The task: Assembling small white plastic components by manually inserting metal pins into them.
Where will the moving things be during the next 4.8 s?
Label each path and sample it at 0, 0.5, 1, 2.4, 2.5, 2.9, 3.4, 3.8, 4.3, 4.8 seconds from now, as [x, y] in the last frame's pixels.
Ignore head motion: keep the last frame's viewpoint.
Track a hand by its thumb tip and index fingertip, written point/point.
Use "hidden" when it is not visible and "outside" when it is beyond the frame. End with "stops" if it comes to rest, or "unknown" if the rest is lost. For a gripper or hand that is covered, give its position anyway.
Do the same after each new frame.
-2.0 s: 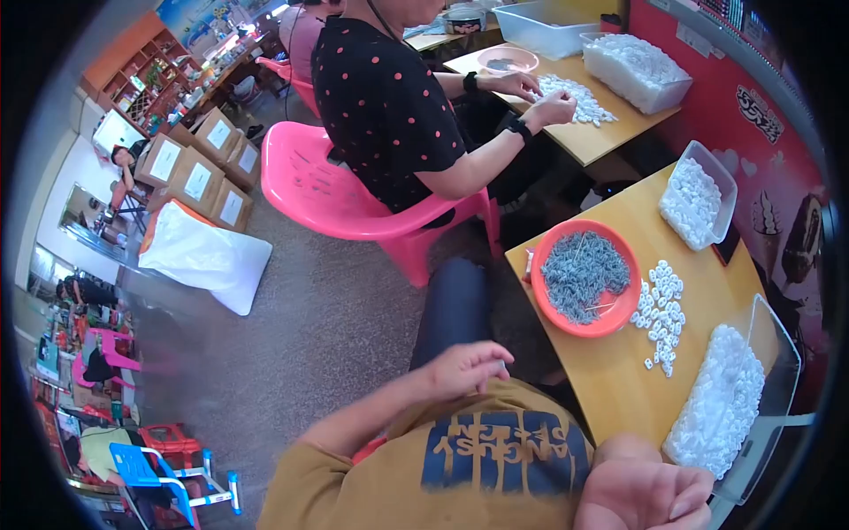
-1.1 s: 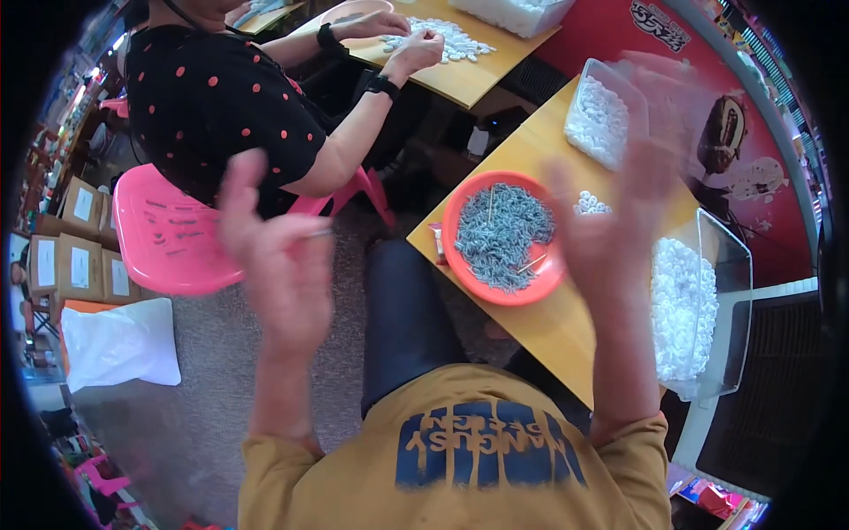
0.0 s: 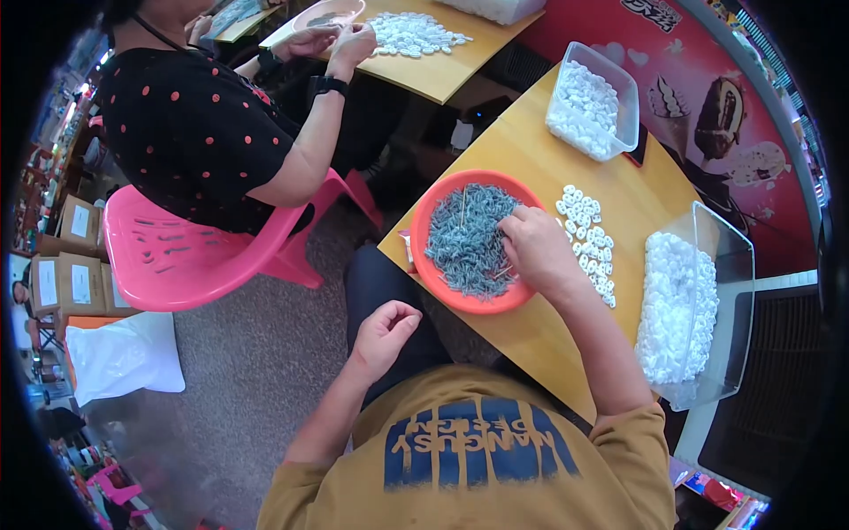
small white two-hole plastic insert: hidden hidden hidden [452, 350] [453, 353] [451, 346] [447, 336] [444, 325] hidden hidden
small metal spring pin: hidden hidden hidden hidden hidden hidden hidden [509, 275] [502, 315] [506, 323]
left hand: [412, 318]/[417, 316] [438, 343]/[439, 341] [458, 358]/[455, 356] [451, 350]/[453, 347] [453, 353]/[454, 351] [446, 348]/[448, 344] [444, 345]/[446, 342] [442, 328]/[445, 311] [496, 325]/[493, 313] [490, 326]/[488, 318]
right hand: [509, 240]/[509, 232] [569, 251]/[571, 237] [604, 314]/[608, 305] [539, 282]/[542, 274] [525, 279]/[529, 273] [519, 268]/[523, 261] [521, 264]/[519, 261] [517, 275]/[521, 262] [512, 306]/[514, 292] [525, 319]/[512, 314]

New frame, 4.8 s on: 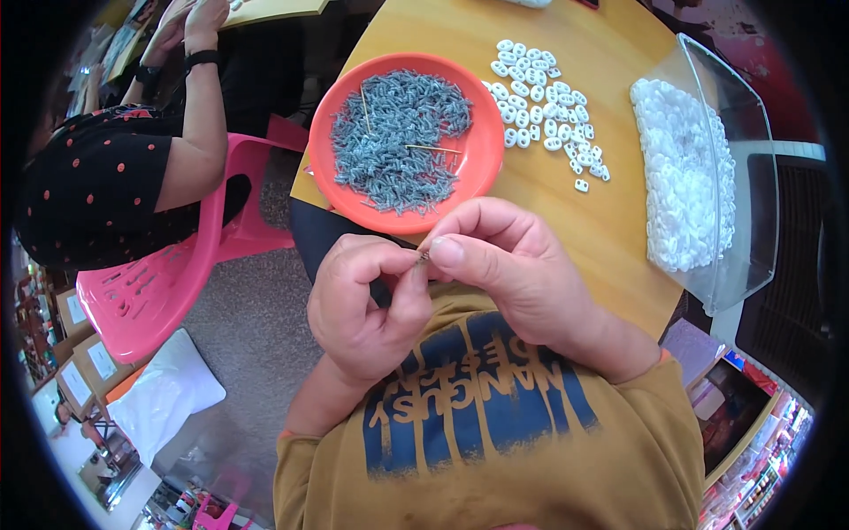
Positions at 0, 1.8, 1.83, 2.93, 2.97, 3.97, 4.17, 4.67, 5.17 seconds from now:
small white two-hole plastic insert: hidden [432, 256] [432, 257] [456, 257] [461, 259] [490, 274] [487, 282] [497, 282] [496, 270]
small metal spring pin: [423, 257] hidden hidden hidden hidden [504, 273] [502, 283] hidden hidden
left hand: [419, 258]/[402, 254] [431, 276]/[420, 249] [431, 276]/[421, 250] [458, 274]/[455, 253] [461, 274]/[459, 251] [480, 279]/[478, 264] [477, 289]/[480, 279] [488, 290]/[501, 294] [481, 290]/[484, 262]
right hand: [448, 246]/[433, 239] [456, 260]/[459, 257] [455, 260]/[457, 257] [479, 264]/[477, 263] [479, 262]/[477, 263] [507, 292]/[500, 260] [515, 298]/[506, 251] [529, 285]/[507, 276] [521, 272]/[508, 269]

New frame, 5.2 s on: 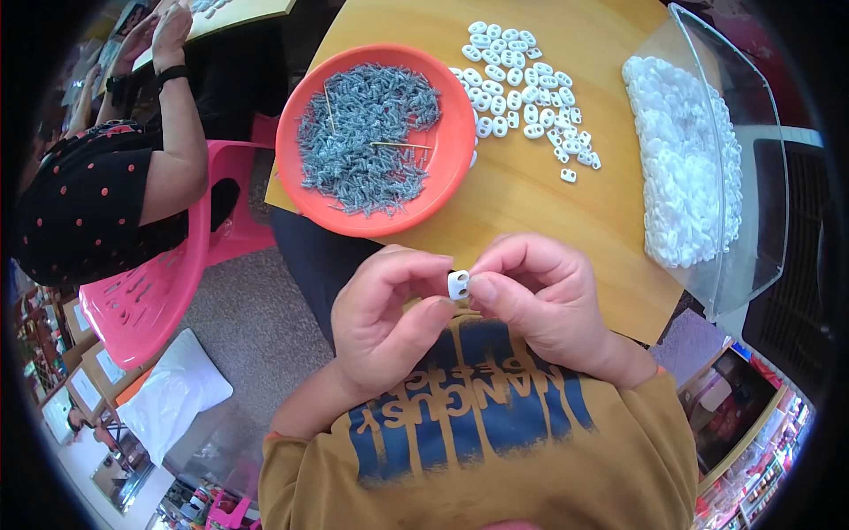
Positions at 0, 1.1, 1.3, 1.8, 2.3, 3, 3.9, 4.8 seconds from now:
small white two-hole plastic insert: [458, 284] [450, 261] [442, 262] [434, 267] [412, 256] [433, 269] [442, 278] [458, 277]
small metal spring pin: hidden [464, 262] [455, 263] [446, 268] [429, 256] [449, 272] [458, 286] hidden
white oval plastic housing: [533, 131] [533, 131] [533, 131] [526, 143] [518, 155] [502, 258] [477, 277] [473, 272]
left hand: [444, 303]/[444, 274] [446, 261]/[449, 258] [435, 266]/[439, 263] [428, 269]/[432, 265] [406, 259]/[411, 251] [418, 265]/[430, 260] [438, 282]/[440, 276] [441, 279]/[450, 264]
right hand: [483, 286]/[470, 283] [565, 169]/[566, 150] [548, 150]/[544, 136] [539, 148]/[537, 147] [531, 156]/[533, 154] [512, 268]/[492, 240] [489, 296]/[474, 255] [480, 285]/[475, 259]

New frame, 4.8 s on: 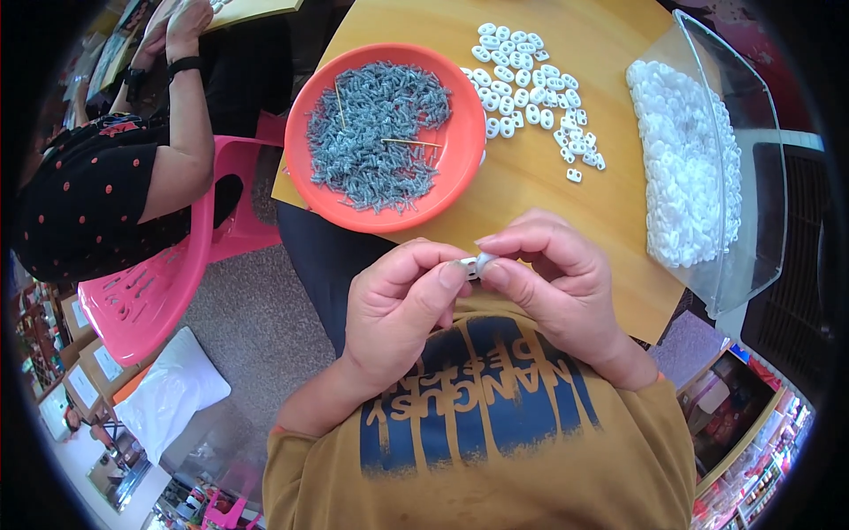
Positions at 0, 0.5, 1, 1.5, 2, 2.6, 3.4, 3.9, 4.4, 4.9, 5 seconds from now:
small white two-hole plastic insert: [468, 268] [461, 267] [474, 282] [483, 293] [489, 297] [485, 305] [498, 278] [487, 243] [485, 97] hidden hidden
white oval plastic housing: [484, 262] [473, 263] [483, 268] [490, 275] [496, 280] [489, 290] [497, 274] [489, 235] [489, 91] hidden hidden
left hand: [452, 270]/[460, 255] [449, 273]/[449, 253] [449, 285]/[447, 258] [458, 300]/[465, 246] [467, 309]/[469, 261] [469, 318]/[464, 279] [487, 295]/[486, 267] [464, 255]/[471, 222] [475, 79]/[476, 76] outside outside
right hand: [491, 276]/[486, 249] [485, 281]/[482, 246] [483, 300]/[479, 240] [493, 307]/[477, 251] [496, 310]/[481, 260] [500, 331]/[472, 268] [504, 293]/[485, 251] [494, 259]/[481, 213] [506, 216]/[504, 184] [472, 251]/[462, 231] [468, 261]/[458, 241]

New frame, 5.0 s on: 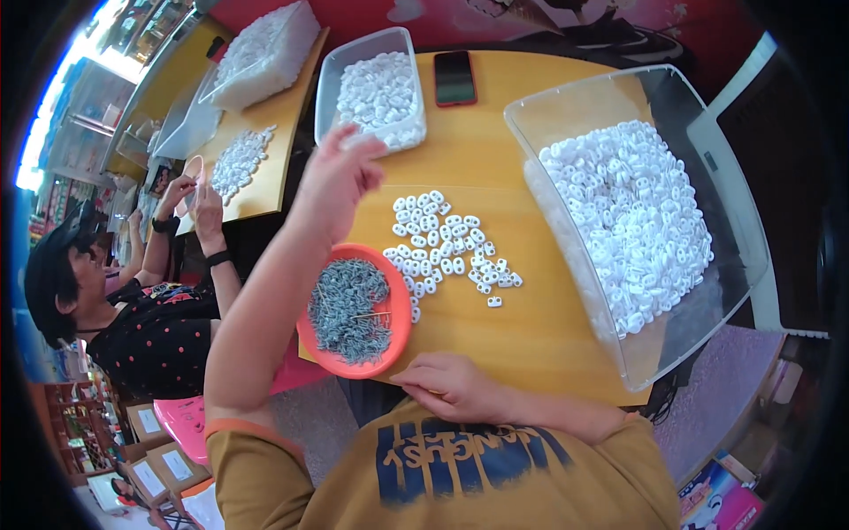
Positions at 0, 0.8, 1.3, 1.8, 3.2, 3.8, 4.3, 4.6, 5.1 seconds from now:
small white two-hole plastic insert: [495, 301] [495, 301] hidden hidden [397, 396] [390, 394] [399, 399] [399, 399] [360, 387]
left hand: [371, 143]/[373, 136] [459, 267]/[456, 261] [480, 316]/[487, 307] [495, 320]/[492, 318] [375, 399]/[380, 388] [378, 402]/[377, 394] [382, 407]/[383, 401] [382, 407]/[383, 400] [335, 397]/[334, 388]
right hand: [411, 391]/[399, 380] [405, 409]/[397, 401] [404, 411]/[395, 404] [405, 415]/[391, 408] [388, 404]/[382, 393] [389, 353]/[389, 347] [393, 312]/[394, 308] [393, 311]/[397, 305] [349, 379]/[347, 373]

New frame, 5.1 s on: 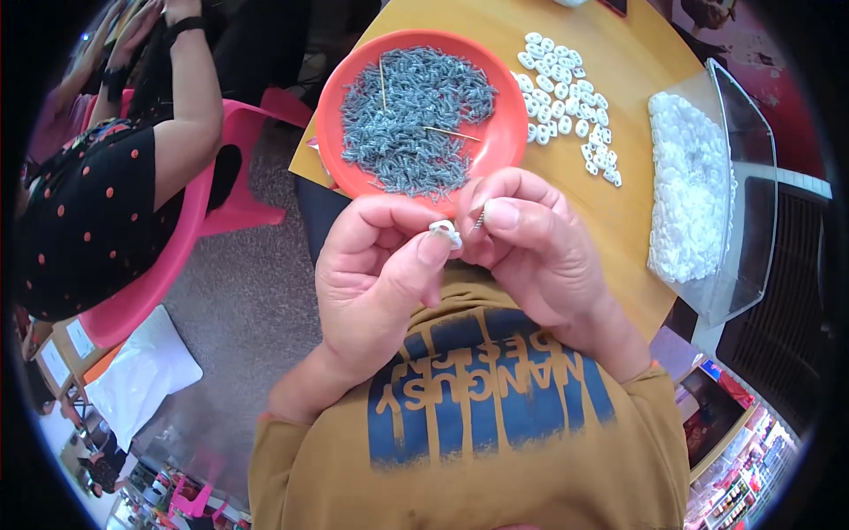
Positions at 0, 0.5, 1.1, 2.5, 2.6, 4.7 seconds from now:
small white two-hole plastic insert: [446, 233] [456, 230] [458, 237] [470, 236] [473, 237] [518, 257]
small metal spring pin: [479, 221] [480, 222] [471, 238] [481, 234] [484, 234] [533, 259]
white oval plastic housing: [543, 135] [543, 135] [543, 135] [543, 135] [543, 135] [561, 248]
left hand: [434, 237]/[429, 220] [445, 236]/[435, 215] [449, 244]/[437, 227] [454, 238]/[457, 228] [455, 239]/[458, 229] [506, 254]/[504, 243]
right hand: [493, 209]/[479, 198] [507, 214]/[485, 207] [484, 240]/[483, 233] [567, 175]/[573, 152] [567, 169]/[572, 146] [570, 260]/[562, 225]

